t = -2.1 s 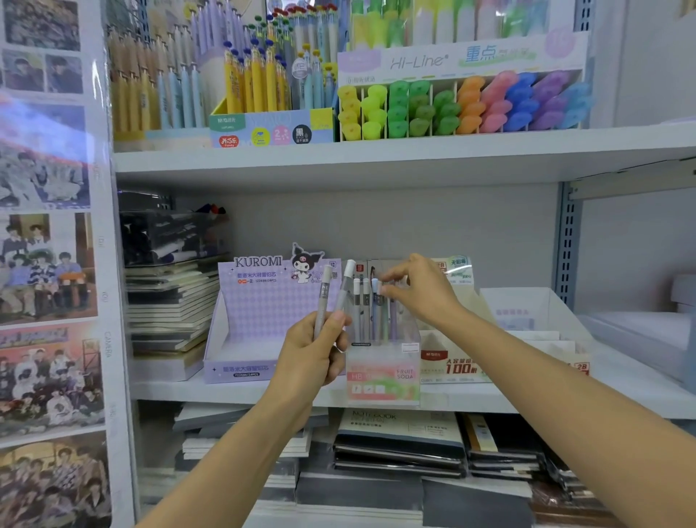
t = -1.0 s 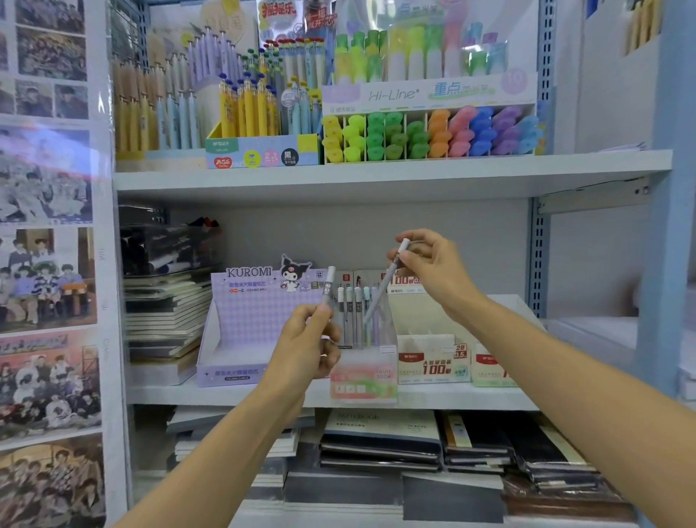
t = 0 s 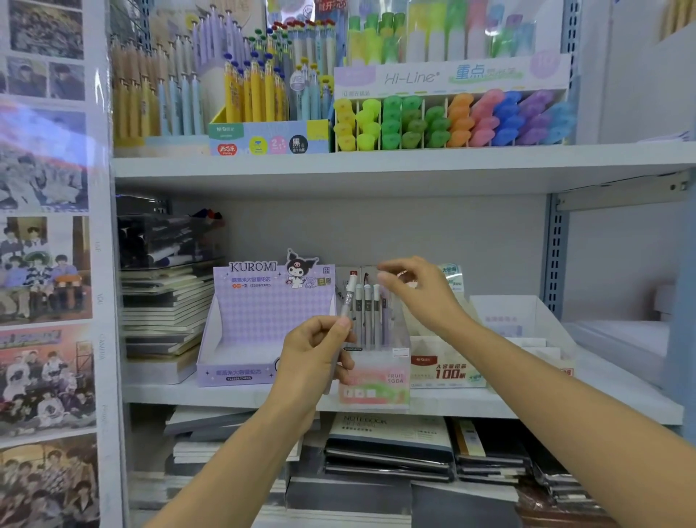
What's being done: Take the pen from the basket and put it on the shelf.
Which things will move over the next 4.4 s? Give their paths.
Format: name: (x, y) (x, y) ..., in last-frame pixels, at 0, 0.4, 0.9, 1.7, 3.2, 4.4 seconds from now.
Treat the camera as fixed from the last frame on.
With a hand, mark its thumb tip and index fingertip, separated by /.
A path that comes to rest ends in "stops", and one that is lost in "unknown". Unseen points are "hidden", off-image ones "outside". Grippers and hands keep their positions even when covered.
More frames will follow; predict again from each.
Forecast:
gray pen with white cap: (347, 305) (381, 292) (393, 304) (391, 307) hidden hidden
left hand: (345, 318)/(353, 330) (360, 311)/(360, 309) (379, 383)/(371, 335) (373, 380)/(369, 339) outside outside
right hand: (379, 272)/(376, 266) (394, 267)/(386, 263) (398, 282)/(397, 279) (393, 280)/(397, 276) outside outside

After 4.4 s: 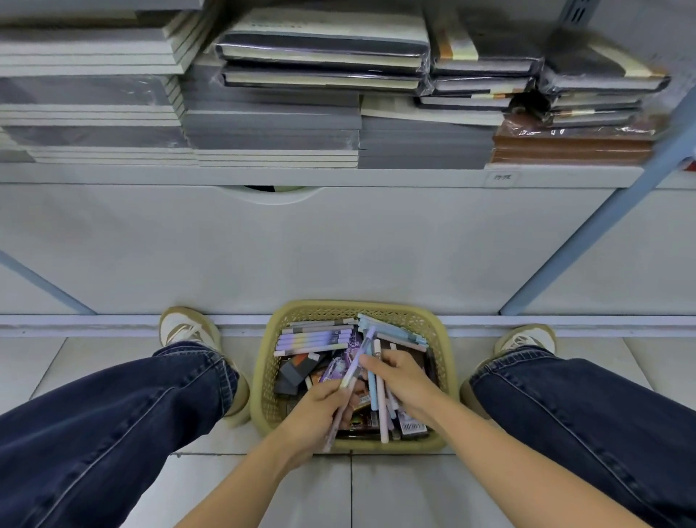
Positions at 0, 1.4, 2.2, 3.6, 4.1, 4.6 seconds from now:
gray pen with white cap: hidden (393, 320) (385, 295) outside outside hidden
pale pink pen: (381, 394) (378, 364) (346, 335) hidden hidden hidden
light blue pen: (372, 381) (366, 347) (333, 335) outside hidden hidden
purple gradient pen: hidden (342, 359) (320, 335) outside outside hidden
pale pink pen: (340, 414) hidden hidden outside outside outside
left hand: (347, 388)/(364, 394) (366, 360)/(371, 378) (367, 332)/(355, 360) unknown
right hand: (358, 356)/(357, 369) (368, 306)/(365, 318) (360, 284)/(355, 299) outside outside unknown

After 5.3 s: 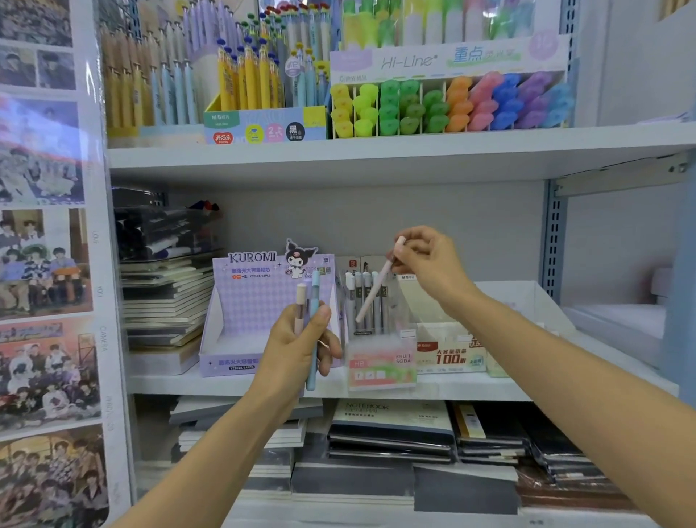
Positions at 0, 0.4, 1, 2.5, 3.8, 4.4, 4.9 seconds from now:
pale pink pen: (380, 280) (370, 297) hidden hidden hidden hidden hidden
light blue pen: (313, 327) (317, 325) (333, 324) (369, 307) stops
purple gradient pen: (298, 325) (297, 322) (306, 324) (326, 341) (401, 263) (390, 299) (379, 303)
pale pink pen: (299, 324) (290, 329) (300, 329) (316, 352) (338, 342) (336, 343) (343, 336)
left hand: (327, 304)/(329, 311) (323, 312)/(328, 324) (341, 311)/(346, 318) (334, 323)/(349, 335) (346, 306)/(363, 316) (345, 318)/(361, 311) (343, 316)/(361, 312)
right hand: (397, 248)/(395, 241) (375, 271)/(372, 266) (364, 267)/(358, 268) (367, 278)/(370, 272) (424, 233)/(420, 219) (397, 272)/(390, 263) (388, 264)/(381, 260)

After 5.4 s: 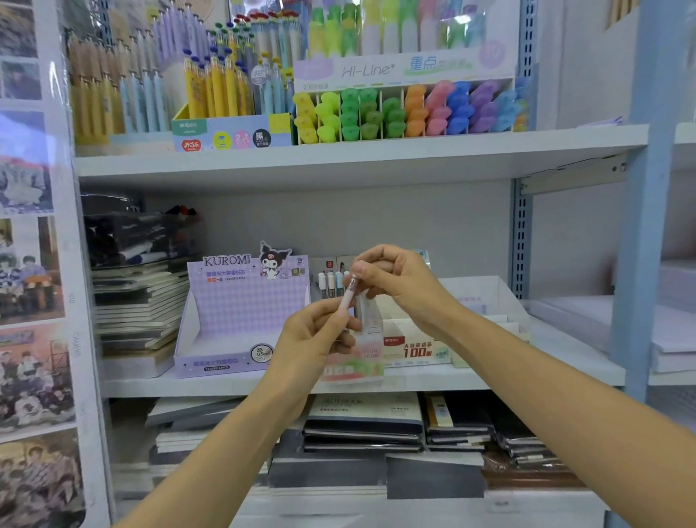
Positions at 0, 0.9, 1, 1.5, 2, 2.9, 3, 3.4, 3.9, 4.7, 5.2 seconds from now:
pale pink pen: (345, 305) (361, 300) (360, 300) (357, 312) stops
light blue pen: hidden hidden hidden hidden hidden outside outside outside outside outside (357, 445)
pale pink pen: hidden hidden hidden hidden hidden hidden hidden outside outside outside (341, 491)
green-blue gradient pen: hidden hidden hidden hidden hidden hidden hidden outside outside outside (336, 510)
bunch of pastel pens: hidden hidden hidden hidden outside outside outside outside outside outside (311, 526)
left hand: (344, 309)/(357, 303) (338, 357)/(343, 316) (336, 359)/(343, 318) (334, 382)/(336, 339) outside outside outside outside outside outside (352, 498)/(351, 513)
right hand: (353, 266)/(353, 265) (361, 267)/(359, 266) (359, 268)/(360, 263) (372, 293)/(368, 291) outside outside outside outside outside outside (354, 482)/(344, 463)

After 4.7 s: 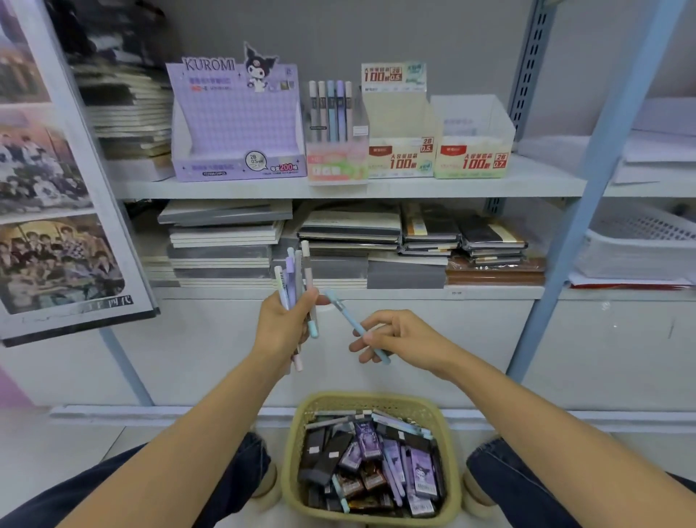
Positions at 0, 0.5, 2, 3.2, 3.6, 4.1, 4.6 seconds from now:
light blue pen: (358, 328) (344, 230) (314, 119) (312, 109) (312, 109) hidden hidden
pale pink pen: (309, 285) (330, 251) (285, 137) (333, 103) (327, 116) hidden hidden
green-blue gradient pen: (308, 299) (325, 263) (275, 130) (287, 123) (294, 133) (315, 111) (312, 118)
gray pen with white cap: hidden hidden (264, 128) (268, 126) (273, 135) (289, 132) (247, 113)
purple gradient pen: hidden hidden (253, 143) (258, 136) (263, 144) (279, 143) (242, 126)
bunch of pastel pens: (289, 307) (306, 272) (249, 162) (254, 159) (259, 166) (270, 164) (250, 148)
left hand: (313, 287)/(324, 300) (338, 255)/(337, 267) (287, 135)/(282, 146) (291, 127)/(290, 142) (295, 137)/(294, 148) (312, 138)/(307, 151) (284, 105)/(276, 105)
right hand: (363, 332)/(355, 332) (340, 244)/(333, 237) (313, 87)/(311, 83) (333, 73)/(333, 70) (322, 91)/(324, 83) (322, 77)/(321, 76) (350, 170)/(353, 152)

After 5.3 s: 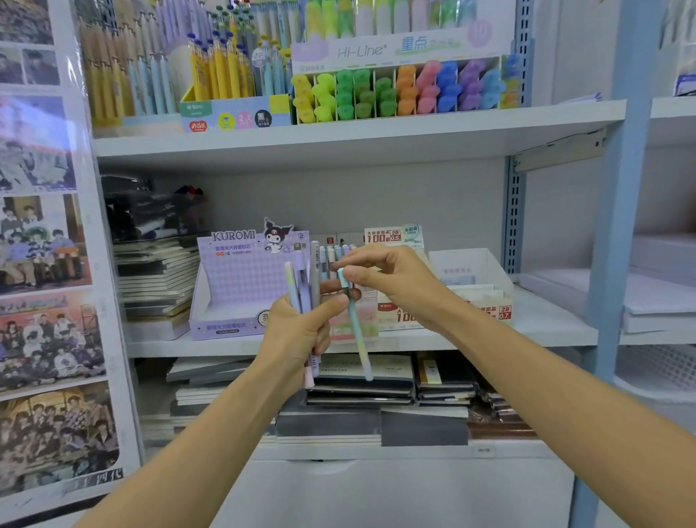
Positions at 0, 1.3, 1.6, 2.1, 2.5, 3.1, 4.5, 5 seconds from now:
green-blue gradient pen: (355, 323) (339, 274) (338, 274) hidden hidden hidden hidden hidden
gray pen with white cap: (315, 288) (310, 287) (321, 285) (360, 274) (345, 285) (358, 309) (347, 274) hidden
purple gradient pen: (306, 305) (302, 309) (310, 309) (306, 313) (300, 308) (323, 311) (320, 316) (348, 292)
bunch of pastel pens: (300, 323) (296, 319) (304, 321) (297, 327) (296, 325) (315, 328) (304, 322) (322, 329)
left hand: (342, 296)/(342, 288) (312, 279)/(320, 291) (322, 280)/(330, 296) (321, 286)/(331, 304) (331, 286)/(328, 286) (353, 295)/(353, 297) (320, 285)/(337, 292) (340, 288)/(359, 300)
right hand: (344, 270)/(334, 263) (339, 245)/(338, 241) (335, 231)/(333, 236) (395, 243)/(393, 242) (371, 328)/(368, 316) (359, 260)/(352, 247) (346, 245)/(346, 238) (359, 246)/(351, 237)

